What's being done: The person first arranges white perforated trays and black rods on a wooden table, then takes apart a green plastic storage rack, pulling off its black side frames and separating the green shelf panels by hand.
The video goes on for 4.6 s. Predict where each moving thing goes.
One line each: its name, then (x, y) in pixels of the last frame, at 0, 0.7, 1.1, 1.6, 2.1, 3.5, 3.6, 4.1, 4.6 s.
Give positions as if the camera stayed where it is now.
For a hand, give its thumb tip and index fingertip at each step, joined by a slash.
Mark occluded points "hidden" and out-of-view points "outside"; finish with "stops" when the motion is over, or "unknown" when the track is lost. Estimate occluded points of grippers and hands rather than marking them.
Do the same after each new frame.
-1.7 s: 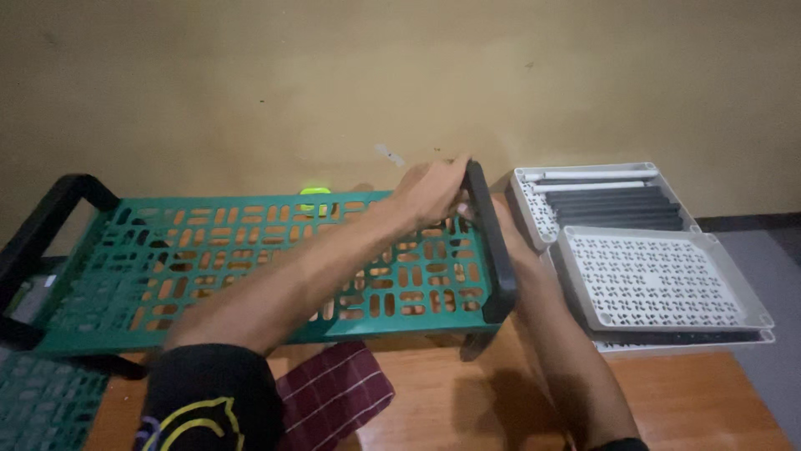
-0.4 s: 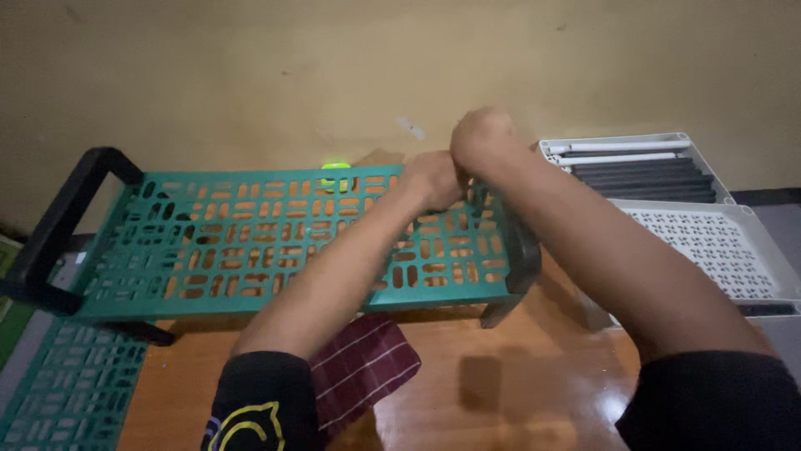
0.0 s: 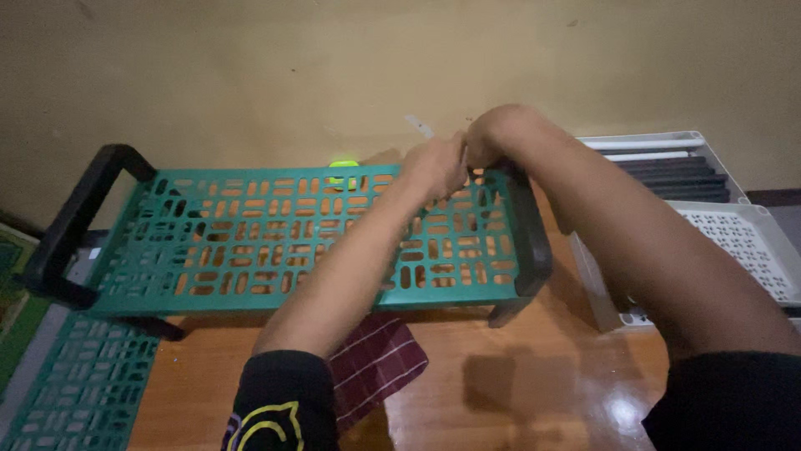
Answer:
green perforated plastic rack shelf: (313, 238) (310, 240) (321, 241) (356, 240) (318, 245) (331, 242) stops
black U-shaped rack handle: (528, 213) (525, 215) (540, 214) (576, 218) (527, 200) (548, 218) (549, 216) (544, 208) (546, 200)
left hand: (461, 156)/(462, 150) (471, 171)/(480, 154) (484, 184)/(485, 166) (515, 191)/(518, 163) (476, 184)/(482, 157) (492, 189)/(494, 165) (492, 189)/(489, 169) (487, 189)/(484, 168) (500, 187)/(503, 156)
right hand: (473, 166)/(487, 161) (488, 153)/(505, 159) (500, 153)/(505, 151) (530, 162)/(547, 165) (497, 119)/(501, 141) (509, 153)/(524, 157) (506, 160)/(516, 157) (495, 158)/(508, 151) (543, 125)/(537, 128)

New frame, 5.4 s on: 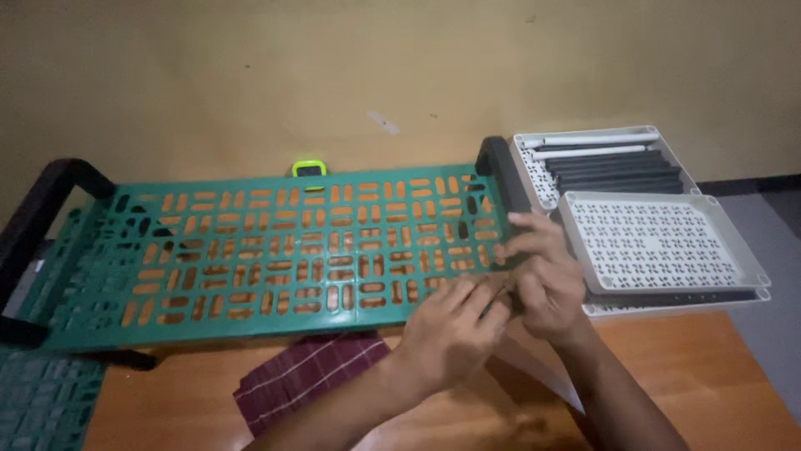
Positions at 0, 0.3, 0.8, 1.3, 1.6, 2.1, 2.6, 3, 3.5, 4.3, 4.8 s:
green perforated plastic rack shelf: (290, 257) (282, 250) (283, 247) (293, 242) (296, 249) (292, 245) (286, 245) (297, 248) (294, 239) (308, 242) (311, 239)
black U-shaped rack handle: (512, 190) (512, 193) (518, 190) (518, 186) (520, 192) (518, 183) (518, 186) (532, 180) (522, 197) (531, 200) (533, 201)
left hand: (496, 315)/(498, 299) (488, 306)/(496, 287) (497, 325)/(523, 292) (491, 326)/(501, 282) (493, 330)/(508, 294) (490, 316)/(506, 279) (487, 320)/(507, 282) (493, 338)/(513, 292) (486, 293)/(494, 254) (486, 161)/(482, 148) (498, 165)/(493, 130)
right hand: (523, 261)/(509, 274) (501, 249)/(555, 200) (510, 243)/(549, 189) (512, 243)/(561, 190) (525, 234)/(541, 199) (519, 232)/(542, 190) (522, 253)/(549, 186) (540, 216)/(553, 186) (571, 191)/(556, 179) (506, 174)/(499, 143) (513, 205)/(505, 174)

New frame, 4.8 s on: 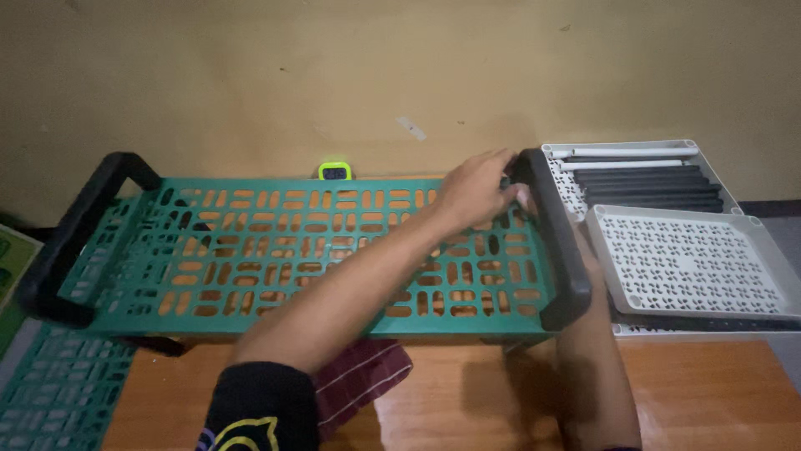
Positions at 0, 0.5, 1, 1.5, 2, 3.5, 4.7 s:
green perforated plastic rack shelf: (332, 254) (318, 263) (319, 259) (316, 257) (312, 258) (307, 260) (322, 261)
black U-shaped rack handle: (557, 225) (542, 232) (544, 228) (546, 228) (546, 226) (549, 219) (648, 196)
left hand: (521, 186)/(518, 151) (508, 184)/(513, 153) (512, 185)/(511, 154) (515, 180)/(514, 151) (518, 178)/(510, 174) (516, 176)/(505, 169) (555, 161)/(547, 101)
right hand: (535, 231)/(528, 199) (530, 199)/(511, 191) (523, 194)/(507, 187) (526, 194)/(509, 186) (528, 188)/(510, 182) (536, 176)/(510, 176) (644, 214)/(642, 168)

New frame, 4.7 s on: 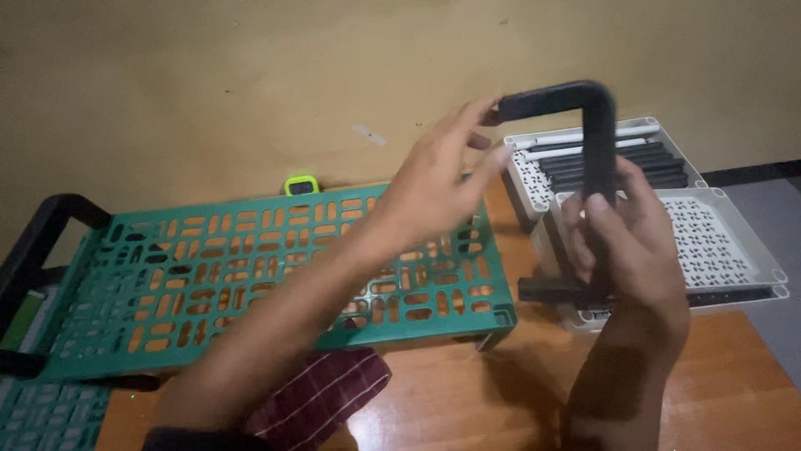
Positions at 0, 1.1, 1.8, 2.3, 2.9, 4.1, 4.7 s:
black U-shaped rack handle: (599, 182) (612, 101) (523, 179) (521, 174) (523, 177) (702, 215) (705, 206)
left hand: (504, 155)/(493, 98) (469, 290)/(457, 249) (472, 306)/(464, 273) (473, 304)/(465, 269) (474, 304)/(466, 273) (472, 299)/(468, 265) (478, 300)/(469, 266)
right hand: (593, 199)/(590, 156) (599, 187)/(614, 143) (527, 204)/(534, 194) (530, 218)/(530, 190) (521, 218)/(536, 192) (646, 230)/(661, 202) (618, 212)/(636, 190)

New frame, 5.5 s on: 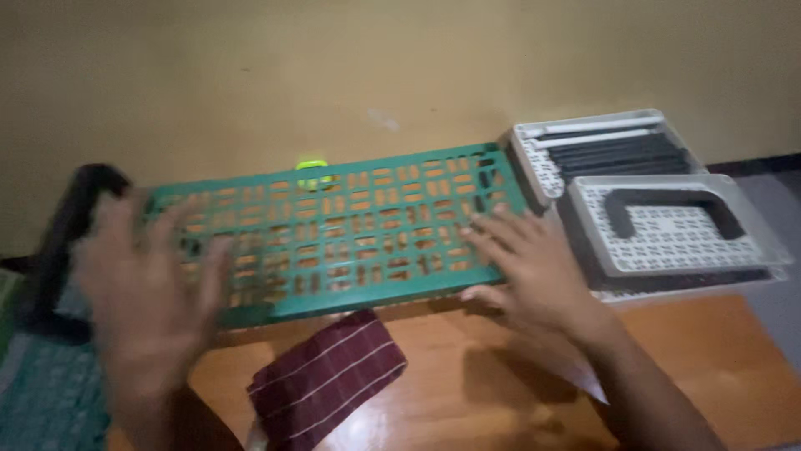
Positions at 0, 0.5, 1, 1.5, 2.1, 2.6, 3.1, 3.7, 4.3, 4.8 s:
green perforated plastic rack shelf: (313, 238) (353, 230) (371, 224) (390, 216) (407, 222) (424, 226) (404, 226) stops
black U-shaped rack handle: (60, 244) (89, 236) (116, 222) (136, 220) (154, 230) (167, 229) (162, 232) hidden hidden hidden
left hand: (220, 250)/(181, 215) (99, 263)/(75, 257) (124, 245)/(106, 239) (157, 247)/(132, 232) (154, 198)/(158, 172) (210, 186)/(205, 175) (184, 132)/(180, 143) (213, 163)/(198, 166) (212, 171)/(198, 172) (207, 177)/(196, 175)
right hand: (464, 299)/(461, 228) (503, 250)/(501, 223) (511, 255)/(516, 228) (458, 237)/(474, 201) (370, 189)/(371, 147) (371, 197)/(370, 161) (363, 197)/(362, 163) stops

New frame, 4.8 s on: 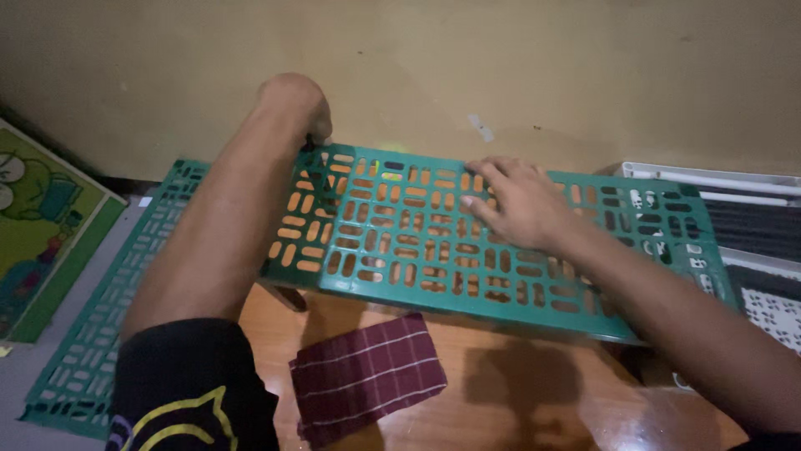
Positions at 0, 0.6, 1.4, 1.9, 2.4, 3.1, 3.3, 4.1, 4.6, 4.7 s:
green perforated plastic rack shelf: (492, 238) (492, 239) (491, 234) (482, 232) (474, 226) (473, 223) (472, 224) (488, 225) (499, 224) (499, 226)
black U-shaped rack handle: hidden (285, 131) (267, 183) (276, 161) (280, 169) (280, 163) (282, 163) (277, 199) hidden hidden
left hand: (318, 145)/(307, 141) (340, 137)/(340, 133) (503, 324)/(475, 263) (266, 206)/(237, 189) (272, 264)/(275, 236) (270, 255)/(273, 224) (275, 253)/(269, 223) (337, 109)/(327, 84) (332, 129)/(315, 117) (332, 139)/(311, 131)
right hand: (467, 199)/(473, 166) (468, 199)/(471, 164) (479, 218)/(472, 170) (474, 216)/(471, 176) (476, 203)/(477, 163) stops

